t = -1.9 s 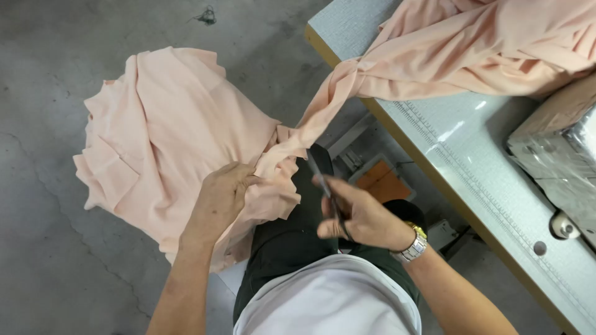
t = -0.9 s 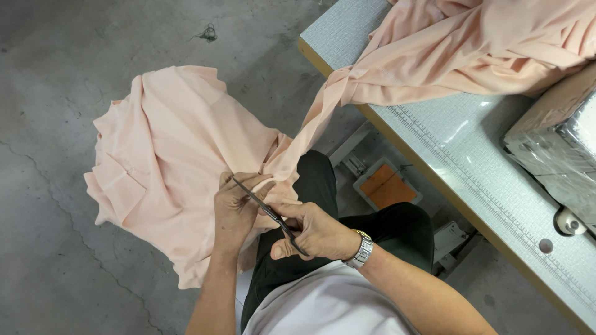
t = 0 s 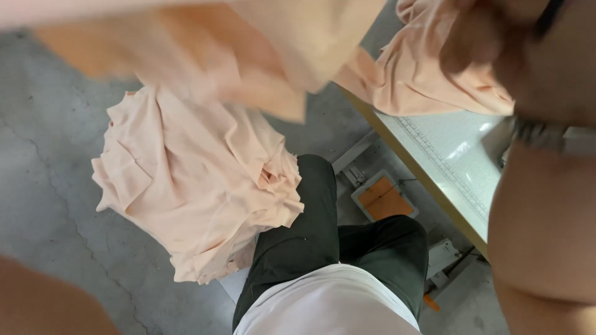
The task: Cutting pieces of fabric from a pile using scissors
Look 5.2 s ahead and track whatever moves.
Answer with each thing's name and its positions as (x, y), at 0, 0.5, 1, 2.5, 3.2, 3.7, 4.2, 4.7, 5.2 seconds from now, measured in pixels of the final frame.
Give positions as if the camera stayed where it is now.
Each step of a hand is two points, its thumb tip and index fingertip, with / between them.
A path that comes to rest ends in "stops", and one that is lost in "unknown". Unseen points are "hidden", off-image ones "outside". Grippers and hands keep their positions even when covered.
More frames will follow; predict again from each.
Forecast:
metal scissors: (549, 17) (291, 163) (278, 129) (306, 228) (387, 216) (460, 167) (430, 105) (299, 189) (327, 222)
peach fabric piece: (223, 47) (214, 128) (187, 129) (196, 151) (226, 148) (226, 148) (226, 148) hidden hidden
peach fabric piece: (419, 74) (399, 83) (398, 79) (393, 97) (393, 97) (338, 141) (189, 84) (209, 156) (200, 150)
peach fabric piece: hidden hidden hidden hidden hidden hidden (445, 86) (390, 112) (387, 103)
right hand: (492, 32)/(506, 33) (298, 197)/(290, 184) (274, 168)/(275, 157) (306, 247)/(291, 219) (375, 238)/(375, 210) (451, 186)/(452, 183) (378, 121)/(380, 120) (303, 204)/(316, 212) (318, 259)/(316, 205)

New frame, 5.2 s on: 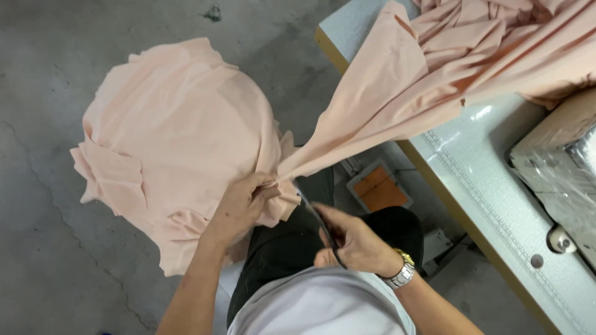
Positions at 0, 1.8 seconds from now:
peach fabric piece: (182, 144) (77, 179)
peach fabric piece: (382, 93) (313, 156)
left hand: (282, 190)/(282, 188) (212, 96)/(219, 103)

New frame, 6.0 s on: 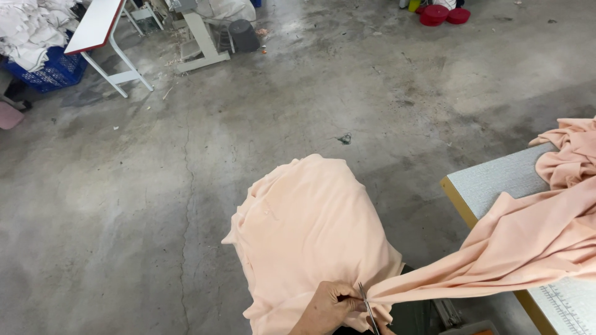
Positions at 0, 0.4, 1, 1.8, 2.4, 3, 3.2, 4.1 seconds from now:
metal scissors: hidden (382, 316) (566, 292) outside (491, 215) (388, 293) (401, 291) (390, 321)
peach fabric piece: (512, 247) (512, 247) (530, 251) (462, 276) (308, 190) (308, 230) (301, 239) (322, 229)
peach fabric piece: hidden hidden hidden hidden (522, 186) (471, 250) (471, 258) (474, 259)
left hand: (368, 303)/(366, 309) (376, 313)/(375, 316) (478, 279)/(473, 262) (350, 223)/(361, 213) (216, 163)/(181, 129) (325, 310)/(316, 267) (388, 316)/(392, 301) (370, 299)/(370, 288)

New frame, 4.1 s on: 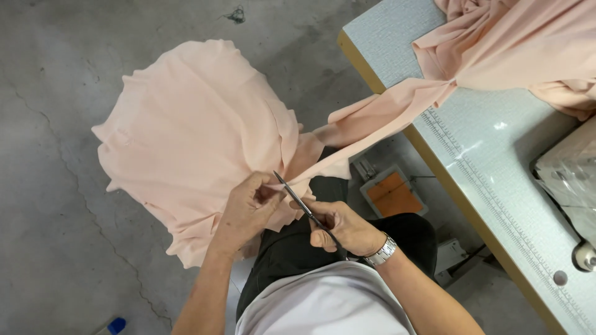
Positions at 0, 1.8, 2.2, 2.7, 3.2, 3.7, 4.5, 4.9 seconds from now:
metal scissors: (305, 209) (328, 131) (305, 174) (318, 210) (444, 133) (456, 129) outside (286, 170)
peach fabric piece: (200, 140) (241, 219) hidden hidden hidden hidden hidden hidden
peach fabric piece: (377, 121) (125, 120) (209, 142) (203, 135) (193, 138) (193, 138) (193, 138) hidden
peach fabric piece: (526, 51) (444, 58) (429, 80) (442, 69) (442, 69) (381, 91) outside (221, 171)
left hand: (285, 194)/(283, 183) (51, 306)/(74, 247) (301, 201)/(298, 182) (288, 188)/(290, 194) (375, 140)/(329, 95) (307, 117)/(323, 112) unknown
right hand: (305, 238)/(290, 211) (328, 161)/(325, 151) (304, 195)/(306, 186) (319, 239)/(300, 205) (422, 167)/(431, 147) (448, 159)/(455, 164) (386, 68)/(391, 68) (305, 193)/(301, 188)

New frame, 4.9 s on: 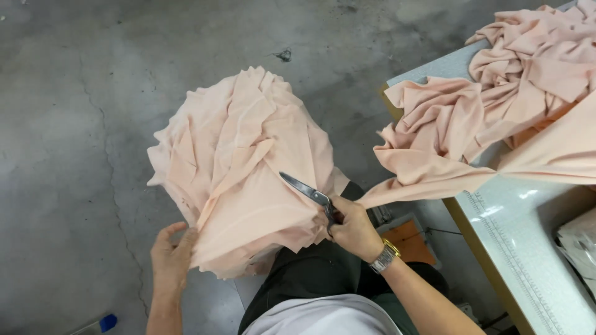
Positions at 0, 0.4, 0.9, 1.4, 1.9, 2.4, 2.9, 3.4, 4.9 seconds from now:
metal scissors: (315, 195) (411, 18) (314, 174) (319, 217) (327, 214) (341, 248) (319, 236) (380, 233) (381, 162)
peach fabric piece: (261, 186) (183, 41) (241, 141) (242, 169) (235, 159) (251, 149) (254, 144) (278, 149) (278, 232)
peach fabric piece: (424, 167) (472, 118) (421, 146) (418, 158) (411, 200) (405, 206) (405, 206) (405, 206) (217, 118)
peach fabric piece: (559, 154) (559, 154) (559, 154) (559, 154) (559, 154) (559, 154) (559, 154) (559, 154) (485, 130)
left hand: (195, 226)/(188, 222) (48, 5)/(80, 11) (153, 200)/(156, 215) (201, 230)/(201, 240) (253, 205)/(245, 184) (309, 217)/(313, 217) (307, 219)/(309, 214) (358, 217)/(353, 188) (116, 219)/(127, 222)
right hand: (329, 221)/(326, 215) (380, 53)/(375, 56) (327, 204)/(317, 195) (319, 236)/(321, 237) (317, 227)/(318, 223) (328, 284)/(334, 231) (313, 265)/(310, 227) (366, 255)/(376, 227) (380, 198)/(370, 179)

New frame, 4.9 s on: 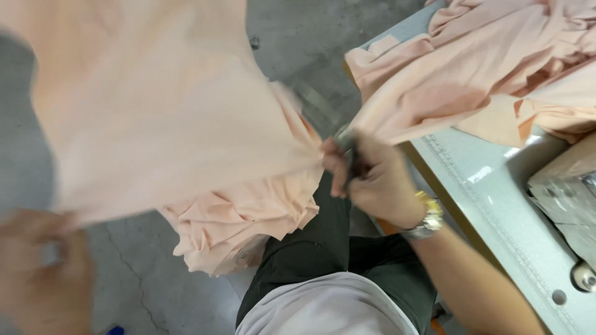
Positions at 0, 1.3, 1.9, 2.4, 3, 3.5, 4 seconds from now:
metal scissors: (337, 135) (321, 214) (489, 129) (477, 87) (296, 181) (319, 188) (312, 218)
peach fabric piece: (168, 112) (222, 144) (244, 138) (244, 138) hidden hidden hidden
peach fabric piece: (438, 88) (412, 113) (422, 102) (335, 113) (187, 138) (219, 158) (224, 144)
peach fabric piece: hidden hidden hidden hidden (444, 102) (435, 122) (435, 114)
left hand: (79, 229)/(91, 230) (300, 195)/(303, 200) (390, 160)/(386, 153) (241, 57)/(246, 64) (158, 225)/(124, 211) (302, 196)/(312, 200) (291, 196)/(275, 178)
right hand: (342, 171)/(328, 154) (321, 242)/(310, 205) (461, 158)/(470, 136) (463, 117)/(455, 100) (330, 202)/(319, 201) (323, 210)/(325, 201) (309, 246)/(297, 223)

